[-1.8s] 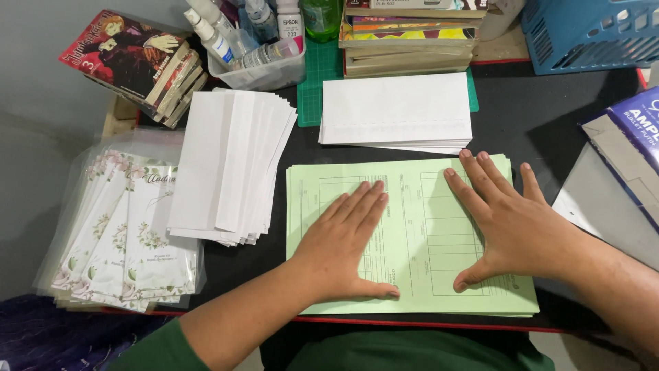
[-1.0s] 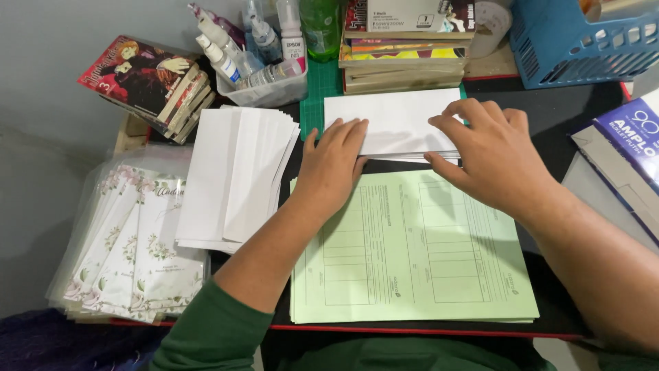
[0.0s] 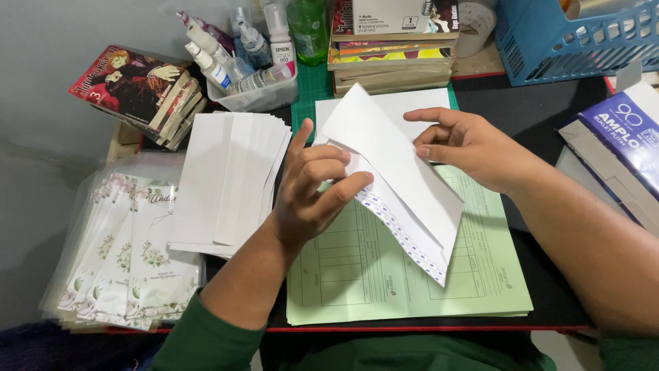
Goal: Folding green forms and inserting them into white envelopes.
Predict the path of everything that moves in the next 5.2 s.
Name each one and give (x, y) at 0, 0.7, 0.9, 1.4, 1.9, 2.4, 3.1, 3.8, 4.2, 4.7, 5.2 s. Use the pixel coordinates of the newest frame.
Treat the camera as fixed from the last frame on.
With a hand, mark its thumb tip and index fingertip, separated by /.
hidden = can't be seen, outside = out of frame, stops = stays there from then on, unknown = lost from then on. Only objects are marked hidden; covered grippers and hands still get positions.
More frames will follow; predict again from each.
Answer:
white envelope: (394, 180) (379, 112) (382, 120) (493, 126) (409, 151) (404, 118) (364, 114) (229, 178) (210, 174) stops
green checklist form: hidden hidden (339, 112) (314, 123) (358, 155) (359, 160) (407, 138) (430, 121) (402, 134) (398, 150) (391, 138)
left hand: (363, 173)/(368, 177) (363, 155)/(359, 140) (362, 159)/(336, 142) (306, 124)/(322, 111) (355, 148)/(363, 156) (353, 146)/(362, 156) (355, 157)/(323, 102) (210, 171)/(190, 140) (308, 147)/(309, 126) (371, 171)/(358, 169) (342, 154)/(338, 154)
right hand: (420, 154)/(405, 119) (424, 143)/(418, 129) (418, 151)/(412, 139) (495, 100)/(480, 98) (427, 133)/(443, 129) (437, 134)/(435, 125) (422, 139)/(414, 140) (450, 118)/(436, 110) (421, 150)/(428, 140) (402, 164)/(419, 153) (433, 147)/(420, 132)

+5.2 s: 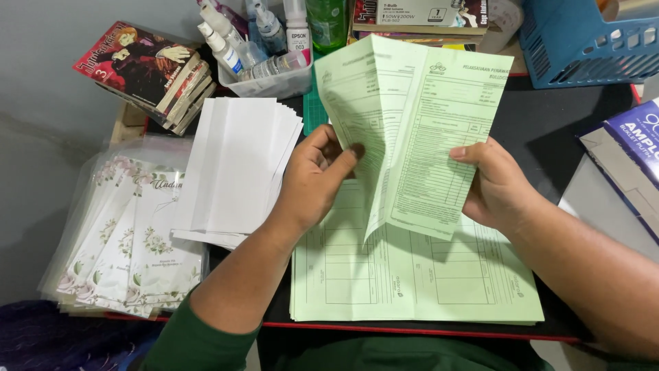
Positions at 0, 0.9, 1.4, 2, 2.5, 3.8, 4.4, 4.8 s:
green checklist form: (410, 136) (402, 119) (403, 128) (427, 92) (414, 240) (409, 244) stops
left hand: (358, 149)/(353, 150) (306, 116)/(304, 114) (305, 120)/(306, 117) (273, 104)/(264, 142) (316, 244)/(302, 196) (411, 280)/(406, 242) (390, 273)/(346, 188) (386, 271)/(343, 184)
right hand: (452, 148)/(440, 131) (499, 137)/(465, 116) (501, 99)/(482, 93) (643, 51)/(607, 47) (519, 218)/(534, 188) (411, 266)/(393, 215) (430, 257)/(441, 177) (444, 236)/(457, 169)

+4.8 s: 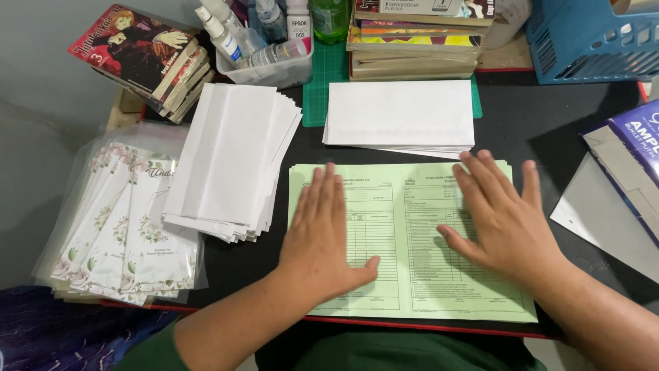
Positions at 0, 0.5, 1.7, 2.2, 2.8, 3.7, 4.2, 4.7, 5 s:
white envelope: (401, 113) (401, 113) (401, 113) (399, 113) (428, 139) (419, 138) (410, 112) (414, 105) (416, 107)
left hand: (381, 264)/(339, 175) (409, 282)/(376, 185) (381, 185)/(376, 151) (358, 139)/(371, 126) (405, 202)/(403, 126) (383, 172)/(353, 88) (380, 169)/(305, 88) (388, 169)/(308, 95) (398, 170)/(326, 97)
right hand: (440, 230)/(456, 163) (412, 262)/(417, 182) (422, 218)/(433, 176) (450, 149)/(438, 121) (474, 141)/(464, 146) (468, 172)/(446, 155) (428, 158)/(434, 145) (424, 210)/(421, 140) (438, 193)/(437, 134)

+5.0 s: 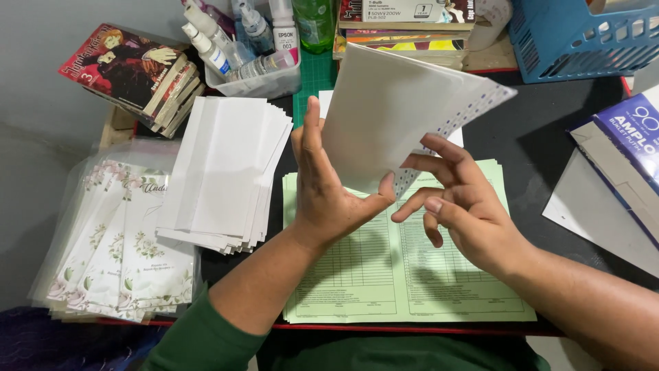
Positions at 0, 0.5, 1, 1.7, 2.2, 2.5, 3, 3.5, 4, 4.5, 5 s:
white envelope: (404, 113) (416, 129) (413, 123) (368, 133) (360, 124) (362, 122) (371, 136) (390, 128) (276, 107) (226, 165) (214, 170)
green four-panel form: hidden hidden (446, 165) (460, 134) (528, 134) (563, 163) (510, 211) (436, 281) (439, 251) (468, 217) (420, 160)
left hand: (389, 176)/(313, 108) (408, 210)/(346, 119) (418, 206)/(336, 110) (334, 138)/(332, 170) (315, 129)/(313, 160) (311, 125)/(325, 144) (380, 162)/(318, 103) (400, 199)/(373, 120) (303, 178)/(267, 88) (254, 166)/(218, 154) (381, 174)/(344, 107)
right hand: (429, 197)/(426, 139) (423, 192)/(425, 176) (437, 184)/(441, 172) (469, 160)/(472, 159) (547, 125)/(512, 161) (564, 126)/(502, 157) (504, 162)/(412, 171) (458, 203)/(398, 186) (493, 190)/(432, 181) (487, 176)/(472, 180) (464, 149)/(471, 136)

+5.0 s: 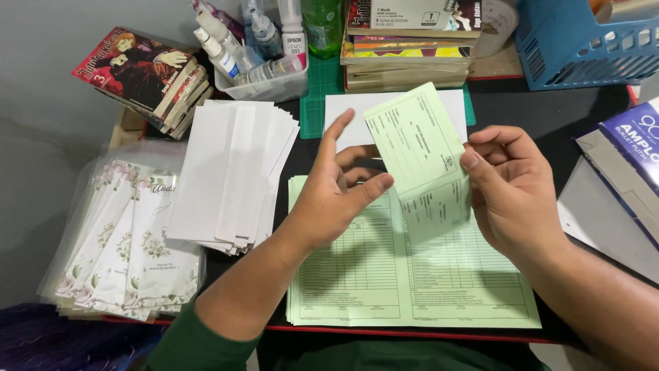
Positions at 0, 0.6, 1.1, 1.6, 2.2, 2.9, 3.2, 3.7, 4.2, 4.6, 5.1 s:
green four-panel form: (424, 165) (412, 169) (412, 182) (424, 141) (432, 143) (417, 125) (413, 127) (412, 234) (400, 240) stops
left hand: (385, 178)/(350, 111) (391, 193)/(373, 130) (386, 205)/(399, 175) (336, 174)/(356, 180) (326, 168)/(356, 127) (255, 108)/(256, 131) (238, 113)/(232, 142) (310, 230)/(297, 191) (308, 241)/(293, 206) (336, 198)/(316, 180) (341, 192)/(344, 165)
right hand: (468, 155)/(475, 142) (432, 194)/(445, 172) (447, 187)/(449, 176) (494, 150)/(502, 143) (526, 136)/(537, 133) (613, 82)/(594, 121) (617, 92)/(593, 82) (527, 238)/(504, 193) (521, 250)/(535, 224) (495, 178)/(542, 177) (449, 200)/(441, 162)

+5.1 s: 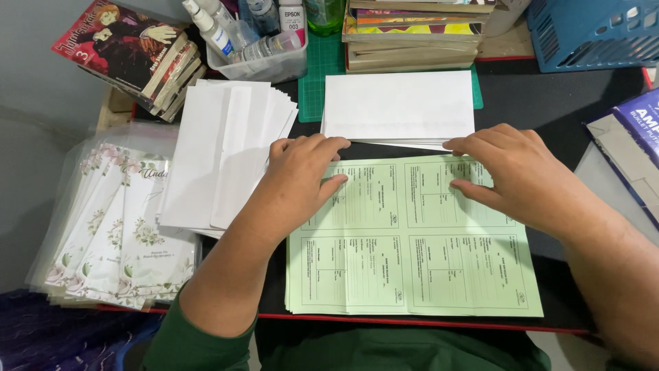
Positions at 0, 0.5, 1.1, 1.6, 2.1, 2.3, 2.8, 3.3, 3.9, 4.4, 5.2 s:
left hand: (343, 178)/(347, 150) (340, 181)/(346, 161) (412, 260)/(408, 247) (397, 294)/(415, 277) (409, 290)/(399, 201) (388, 255)/(347, 173) (378, 248)/(312, 175) (415, 293)/(400, 228) (367, 295)/(313, 210) (397, 199)/(376, 130) (367, 155)/(382, 154)
right hand: (455, 187)/(448, 147) (451, 186)/(442, 157) (430, 242)/(415, 211) (425, 323)/(375, 277) (399, 280)/(393, 196) (405, 254)/(415, 181) (463, 225)/(503, 167) (406, 286)/(401, 224) (460, 261)/(507, 188) (457, 151)/(455, 105) (461, 126)/(453, 134)

